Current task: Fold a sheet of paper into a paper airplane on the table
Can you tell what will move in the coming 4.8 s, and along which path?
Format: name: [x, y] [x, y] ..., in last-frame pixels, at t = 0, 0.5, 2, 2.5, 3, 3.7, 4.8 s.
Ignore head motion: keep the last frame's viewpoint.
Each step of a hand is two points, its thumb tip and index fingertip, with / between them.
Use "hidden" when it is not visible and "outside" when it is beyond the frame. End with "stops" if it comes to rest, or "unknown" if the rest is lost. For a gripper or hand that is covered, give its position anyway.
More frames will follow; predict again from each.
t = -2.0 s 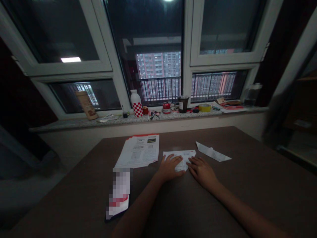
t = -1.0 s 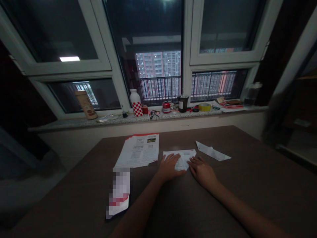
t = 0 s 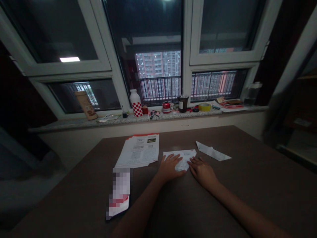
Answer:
partly folded white printed paper sheet: [180, 161] [180, 161] [180, 161] [179, 161] [178, 165] stops
left hand: [186, 173]/[183, 158] [186, 173]/[185, 161] [186, 174]/[185, 161] [186, 174]/[184, 161] [186, 173]/[185, 165] stops
right hand: [192, 167]/[187, 163] [191, 170]/[187, 168] [192, 166]/[190, 166] [196, 163]/[195, 162] [192, 165]/[190, 165] [194, 162]/[195, 163] [196, 162]/[194, 158]

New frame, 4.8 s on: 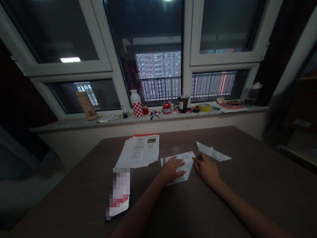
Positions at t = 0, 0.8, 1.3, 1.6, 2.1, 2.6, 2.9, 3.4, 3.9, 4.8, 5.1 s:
right hand: [195, 162]/[194, 158] [196, 160]/[195, 157] [195, 162]/[196, 160] [193, 166]/[196, 159] [191, 173]/[195, 159] [188, 177]/[196, 159] [188, 178]/[195, 158] [194, 167]/[192, 165] [194, 169]/[190, 167] [195, 167]/[191, 166] [195, 166]/[192, 164]

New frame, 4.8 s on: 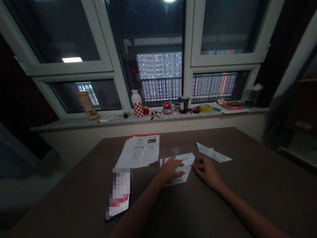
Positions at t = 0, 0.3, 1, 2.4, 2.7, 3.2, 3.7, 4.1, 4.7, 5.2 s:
right hand: [195, 168]/[191, 166] [196, 167]/[193, 165] [198, 161]/[196, 158] [192, 170]/[194, 160] [190, 173]/[193, 160] [188, 177]/[193, 162] [187, 179]/[192, 162] [188, 177]/[190, 163] [194, 169]/[191, 168] [197, 162]/[195, 162]

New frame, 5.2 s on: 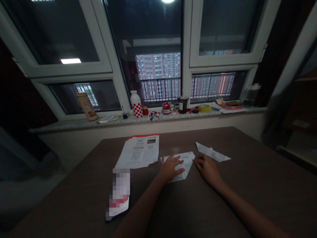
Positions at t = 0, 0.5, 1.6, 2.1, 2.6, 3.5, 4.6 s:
right hand: [196, 162]/[194, 161] [197, 160]/[196, 157] [192, 165]/[195, 160] [188, 174]/[194, 159] [187, 177]/[192, 161] [193, 166]/[192, 166] [196, 163]/[196, 156]

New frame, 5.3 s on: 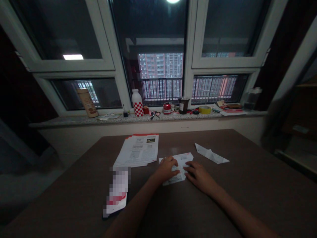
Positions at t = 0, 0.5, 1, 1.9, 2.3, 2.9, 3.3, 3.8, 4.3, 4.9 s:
partly folded white printed paper sheet: [176, 168] [178, 168] [178, 166] [179, 162] [181, 162] [182, 162] [181, 161] [177, 162] [177, 166] [186, 173]
left hand: [179, 173]/[178, 167] [181, 192]/[182, 171] [178, 185]/[180, 173] [180, 174]/[180, 173] [182, 169]/[179, 159] [177, 165]/[181, 161] [178, 165]/[180, 164] [180, 167]/[179, 169] [180, 168]/[182, 170] [182, 171]/[184, 172]
right hand: [187, 175]/[184, 169] [188, 174]/[186, 168] [189, 175]/[185, 167] [188, 177]/[186, 177] [187, 175]/[186, 176] [188, 174]/[187, 173] [187, 175]/[185, 173] [191, 171]/[185, 168] [189, 170]/[186, 165] [190, 169]/[187, 165]

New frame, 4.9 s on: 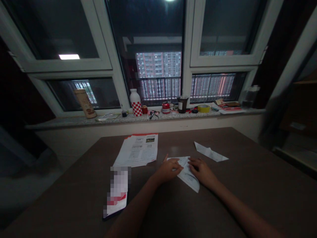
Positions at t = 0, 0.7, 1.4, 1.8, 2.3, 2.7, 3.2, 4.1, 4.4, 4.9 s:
left hand: [182, 170]/[184, 171] [181, 170]/[183, 169] [181, 171]/[183, 167] [181, 171]/[183, 167] [181, 171]/[183, 167] [181, 171]/[182, 166] [182, 171]/[182, 166] [184, 171]/[182, 166] [184, 172]/[184, 165] [184, 172]/[185, 164]
right hand: [190, 167]/[186, 163] [191, 167]/[186, 164] [190, 174]/[185, 171] [191, 173]/[185, 171] [191, 172]/[184, 173] [190, 172]/[184, 172] [190, 173]/[185, 173] [190, 170]/[186, 166] [190, 164]/[186, 160] [191, 162]/[185, 158]

